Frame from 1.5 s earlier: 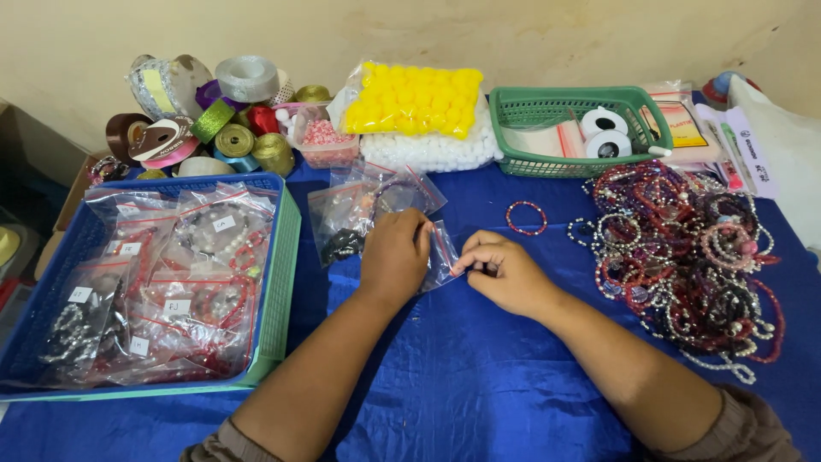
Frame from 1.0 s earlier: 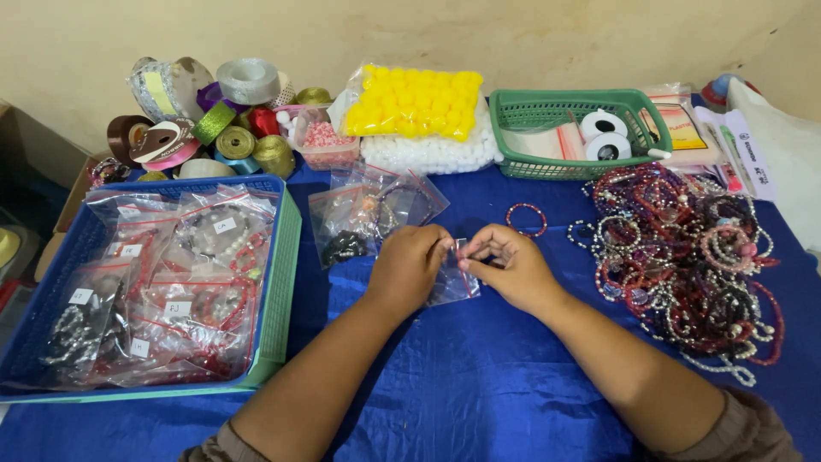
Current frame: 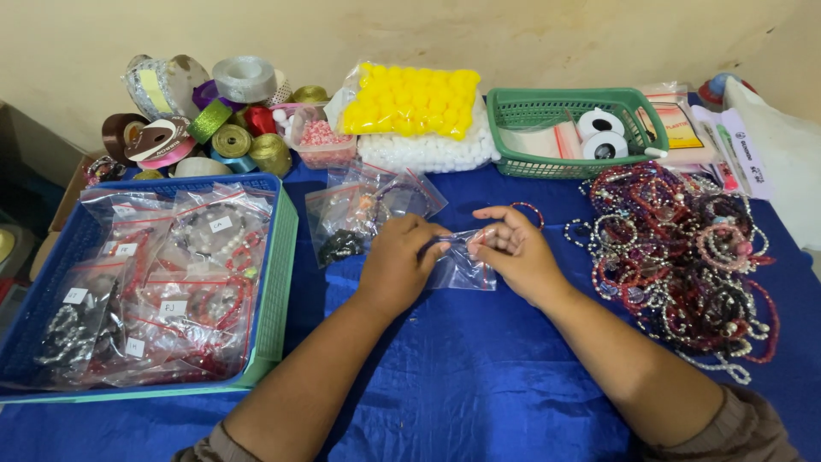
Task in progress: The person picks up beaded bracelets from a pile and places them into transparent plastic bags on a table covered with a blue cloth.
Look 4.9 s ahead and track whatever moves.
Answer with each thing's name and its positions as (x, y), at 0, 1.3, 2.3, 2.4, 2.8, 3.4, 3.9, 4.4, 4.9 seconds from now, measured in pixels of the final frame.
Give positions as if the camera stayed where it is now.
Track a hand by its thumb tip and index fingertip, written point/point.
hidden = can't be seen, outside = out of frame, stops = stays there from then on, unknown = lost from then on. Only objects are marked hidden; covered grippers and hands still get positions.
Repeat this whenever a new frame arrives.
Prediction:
small clear zip bag: (459, 262) (456, 246) (457, 267) (460, 266) (476, 266) (453, 265) stops
dark blue and white beaded bracelet: (580, 232) (580, 232) (580, 232) (580, 232) hidden hidden hidden (606, 209) (574, 203)
left hand: (448, 249)/(445, 238) (434, 242)/(436, 229) (469, 297)/(465, 240) (469, 293)/(468, 242) (488, 285)/(490, 253) (616, 252)/(619, 235) (638, 246)/(638, 232) (612, 208)/(606, 205) (579, 207)/(585, 182)
right hand: (474, 251)/(476, 215) (477, 249)/(488, 201) (471, 254)/(467, 231) (471, 252)/(470, 234) (524, 235)/(525, 221) (657, 224)/(658, 216) (663, 247)/(665, 234) (682, 231)/(672, 213) (650, 247)/(659, 223)

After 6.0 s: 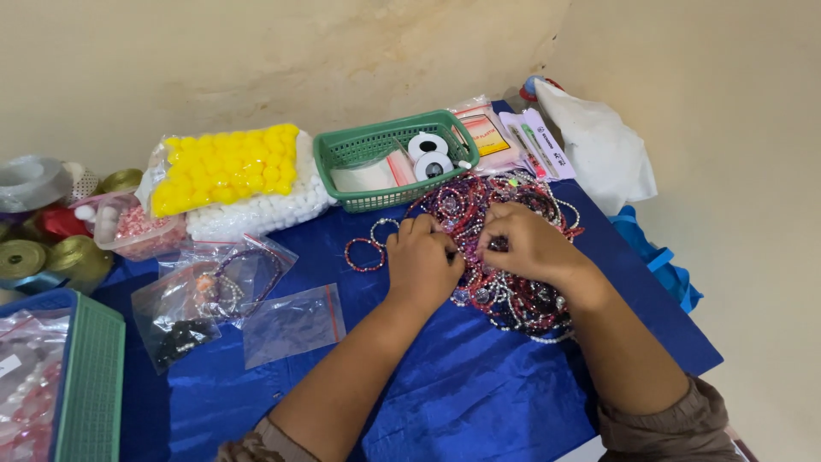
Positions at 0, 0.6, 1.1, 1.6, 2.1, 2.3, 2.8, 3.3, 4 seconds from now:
silver beaded bracelet with pink charm: hidden (446, 260) (369, 309) (304, 360) (289, 354) (291, 348) (276, 351) (287, 347) (285, 330)
left hand: (460, 260)/(453, 253) (458, 261)/(445, 244) (380, 281)/(379, 280) (301, 317)/(311, 315) (295, 325)/(298, 314) (295, 324)/(292, 313) (297, 327)/(293, 316) (297, 326)/(292, 315) (270, 315)/(271, 297)
right hand: (483, 259)/(485, 250) (461, 245)/(454, 246) (392, 264)/(382, 258) (325, 298)/(317, 297) (325, 305)/(316, 297) (332, 301)/(324, 293) (318, 322)/(307, 294) (330, 309)/(317, 294) (344, 294)/(341, 292)

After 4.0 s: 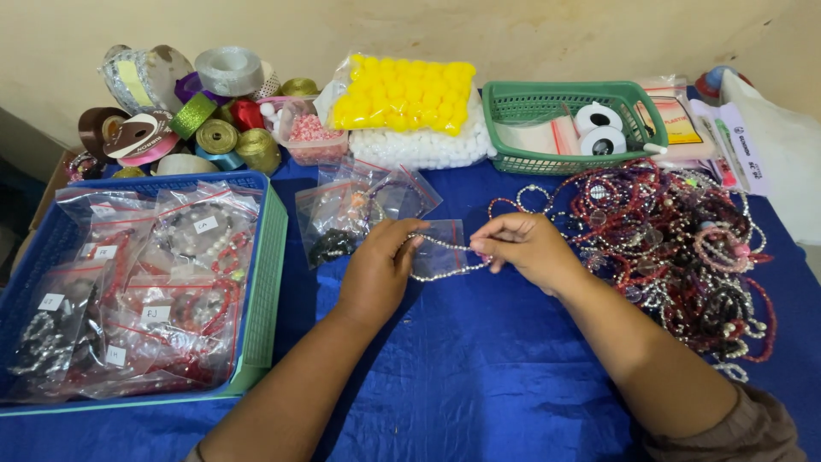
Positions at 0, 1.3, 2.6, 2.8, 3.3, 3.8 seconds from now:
silver beaded bracelet with pink charm: (448, 257) (466, 270) (480, 288) stops
left hand: (419, 242)/(423, 225) (429, 262)/(436, 245) (423, 239)/(436, 221) (420, 236)/(435, 217) (427, 235)/(438, 223) (464, 294)/(444, 218)
right hand: (478, 243)/(473, 242) (513, 283)/(511, 278) (454, 251)/(452, 245) (455, 242)/(454, 238) (452, 250)/(450, 242) (455, 253)/(448, 234)

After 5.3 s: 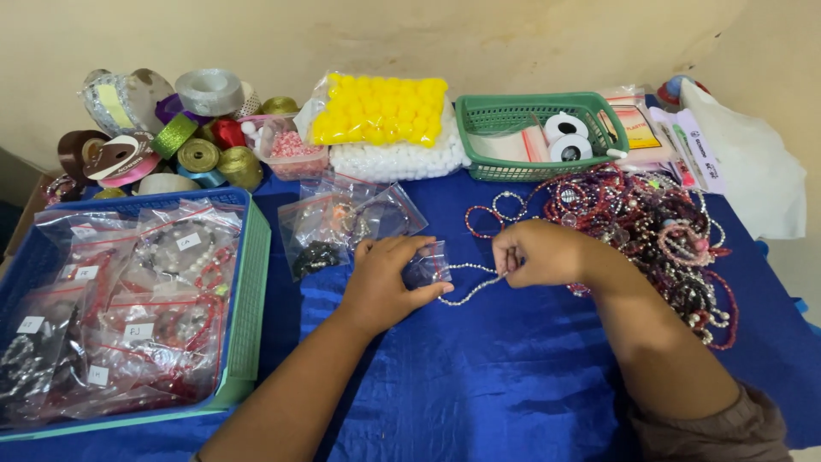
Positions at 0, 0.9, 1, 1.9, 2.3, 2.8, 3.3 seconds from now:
silver beaded bracelet with pink charm: (467, 282) (467, 266) (465, 262) (457, 243) (458, 256) (442, 255) (446, 257)
left hand: (449, 295)/(431, 241) (448, 295)/(432, 241) (448, 294)/(431, 242) (439, 275)/(429, 235) (443, 287)/(429, 239) (448, 298)/(436, 243) (452, 296)/(432, 236)
right hand: (511, 285)/(506, 277) (482, 268)/(478, 262) (485, 260)/(479, 253) (468, 248)/(463, 242) (465, 260)/(448, 247) (458, 255)/(443, 245) (471, 258)/(463, 229)

